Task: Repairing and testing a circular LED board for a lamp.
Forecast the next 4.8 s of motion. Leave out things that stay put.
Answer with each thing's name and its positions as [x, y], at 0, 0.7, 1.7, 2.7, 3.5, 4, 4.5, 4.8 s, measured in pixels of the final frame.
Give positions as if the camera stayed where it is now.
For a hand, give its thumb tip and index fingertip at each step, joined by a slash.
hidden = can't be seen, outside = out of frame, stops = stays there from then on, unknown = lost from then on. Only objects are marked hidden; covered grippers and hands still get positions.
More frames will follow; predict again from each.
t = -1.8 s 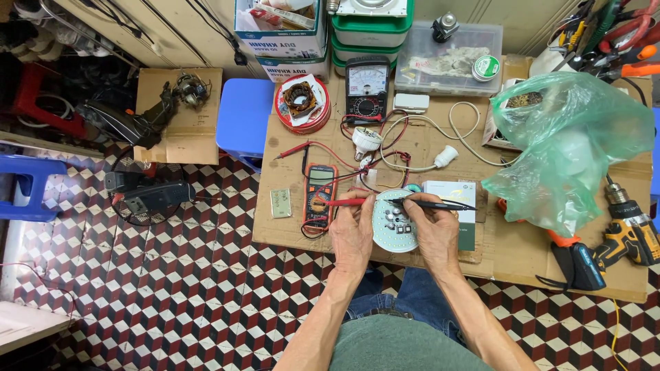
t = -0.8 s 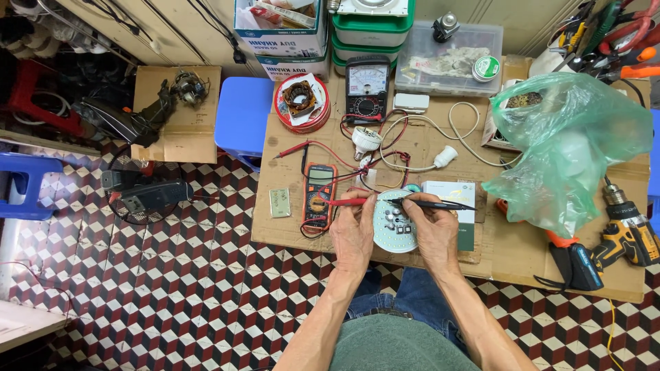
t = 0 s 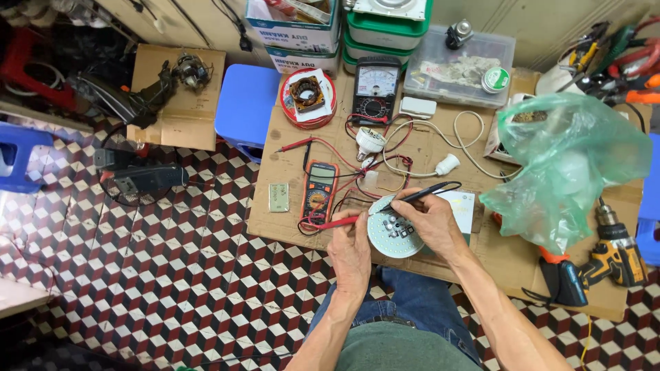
red multimeter probe: [343, 222] [349, 232] [352, 230] [353, 229] [353, 223] [353, 222] [353, 221] [343, 205]
black multimeter probe: [416, 196] [417, 198] [418, 195] [420, 193] [420, 192] [420, 191] [419, 190] [406, 171]
left hand: [365, 216]/[359, 214] [369, 218]/[362, 216] [367, 216]/[363, 215] [370, 214]/[364, 214] [371, 209]/[364, 208] [371, 209]/[364, 209] [370, 207]/[364, 207] [361, 194]/[357, 195]
right hand: [397, 205]/[396, 200] [400, 207]/[396, 200] [401, 206]/[398, 198] [405, 201]/[402, 195] [404, 198]/[400, 192] [404, 198]/[400, 192] [401, 197]/[398, 193] [390, 180]/[386, 176]

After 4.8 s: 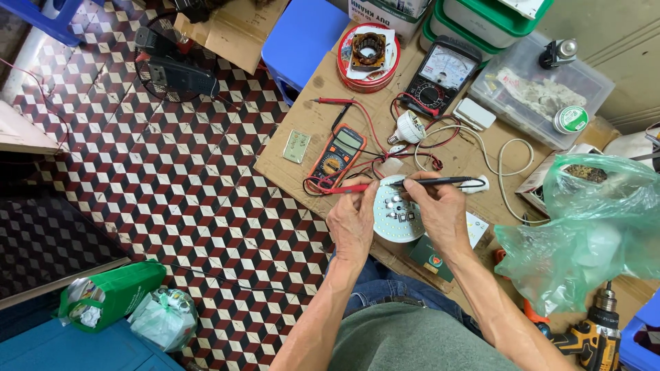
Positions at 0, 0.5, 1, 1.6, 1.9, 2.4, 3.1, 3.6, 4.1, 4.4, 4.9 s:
red multimeter probe: [352, 189] [347, 173] [344, 171] [344, 171] [350, 185] [398, 179] [354, 176] [355, 163] [352, 160] [351, 160] [350, 152]
black multimeter probe: [430, 181] [425, 163] [426, 162] [424, 162] [435, 179] [430, 172] [363, 163] [367, 150] [362, 146] stops
left hand: [374, 185]/[369, 185] [370, 169]/[365, 171] [367, 168]/[361, 171] [367, 168]/[358, 177] [372, 182]/[367, 180] [401, 190]/[397, 170] [357, 183]/[349, 172] [359, 170]/[353, 157] [356, 164]/[349, 160] [354, 163]/[350, 164] [356, 165]/[353, 166]
right hand: [409, 184]/[407, 178] [402, 165]/[400, 162] [404, 163]/[403, 160] [402, 164]/[400, 160] [412, 180]/[407, 178] [427, 166]/[404, 170] [441, 94]/[445, 100] [424, 88]/[430, 87] [432, 89]/[435, 101] [427, 82]/[433, 96] [440, 98]/[433, 123]

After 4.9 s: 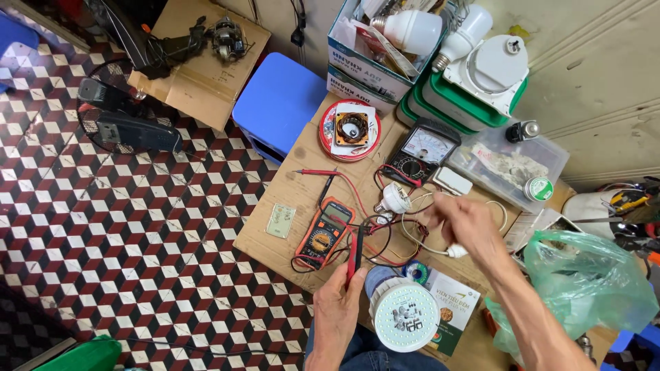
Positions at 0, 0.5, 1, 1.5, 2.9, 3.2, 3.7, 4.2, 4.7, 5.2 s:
red multimeter probe: [353, 255] [383, 299] [351, 303] [356, 318] [359, 319] [358, 313] [351, 296] [352, 301] [361, 319] [361, 314]
black multimeter probe: [360, 247] [432, 281] [450, 310] [441, 303] [442, 301] [440, 291] [430, 273] [431, 276] [442, 294] [446, 298]
left hand: [361, 273]/[356, 269] [395, 317]/[390, 298] [372, 309]/[369, 291] [379, 313]/[374, 304] [384, 313]/[377, 307] [385, 309]/[379, 303] [374, 292]/[366, 287] [376, 295]/[369, 291] [388, 314]/[381, 309] [386, 308]/[379, 302]
right hand: [438, 197]/[430, 216] [421, 293]/[411, 288] [435, 313]/[437, 302] [423, 305]/[426, 295] [423, 303]/[425, 294] [420, 295]/[422, 286] [406, 277]/[411, 269] [410, 280]/[414, 272] [422, 297]/[424, 288] [426, 299]/[430, 288]

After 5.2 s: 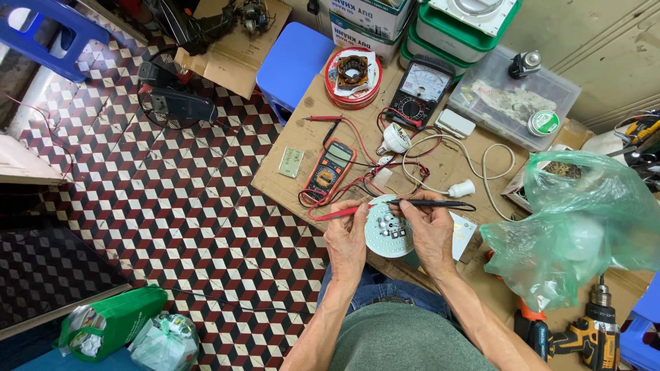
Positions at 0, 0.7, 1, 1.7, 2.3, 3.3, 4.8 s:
red multimeter probe: [341, 213] [344, 213] [351, 202] [488, 200] [465, 216] [461, 206] [336, 181]
black multimeter probe: [425, 203] [424, 203] [434, 207] [527, 227] [492, 243] [488, 231] [438, 225]
left hand: [364, 207]/[359, 204] [366, 207]/[361, 204] [372, 200]/[369, 196] [397, 113]/[396, 113] [412, 100]/[404, 114] [405, 106]/[405, 117] [353, 188]/[350, 183]
right hand: [406, 204]/[410, 196] [404, 204]/[409, 196] [412, 205]/[411, 199] [506, 204]/[501, 204] [475, 220]/[471, 218] [469, 209]/[465, 209] [416, 224]/[421, 215]

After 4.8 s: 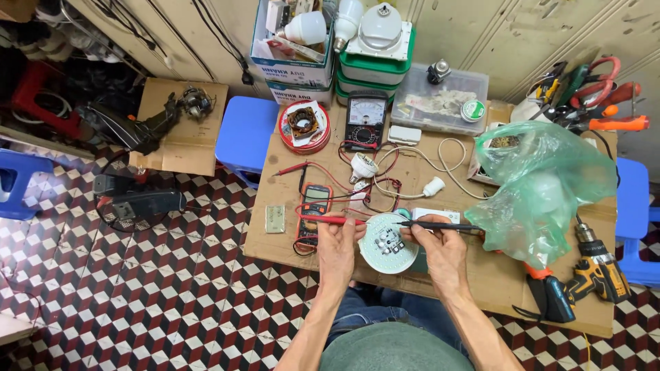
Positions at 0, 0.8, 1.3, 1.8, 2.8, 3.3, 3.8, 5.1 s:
red multimeter probe: [332, 220] [349, 222] stops
black multimeter probe: [435, 226] [427, 221] stops
left hand: [351, 220]/[344, 217] [371, 223]/[365, 219] stops
right hand: [416, 232]/[417, 223] [409, 221]/[410, 215] stops

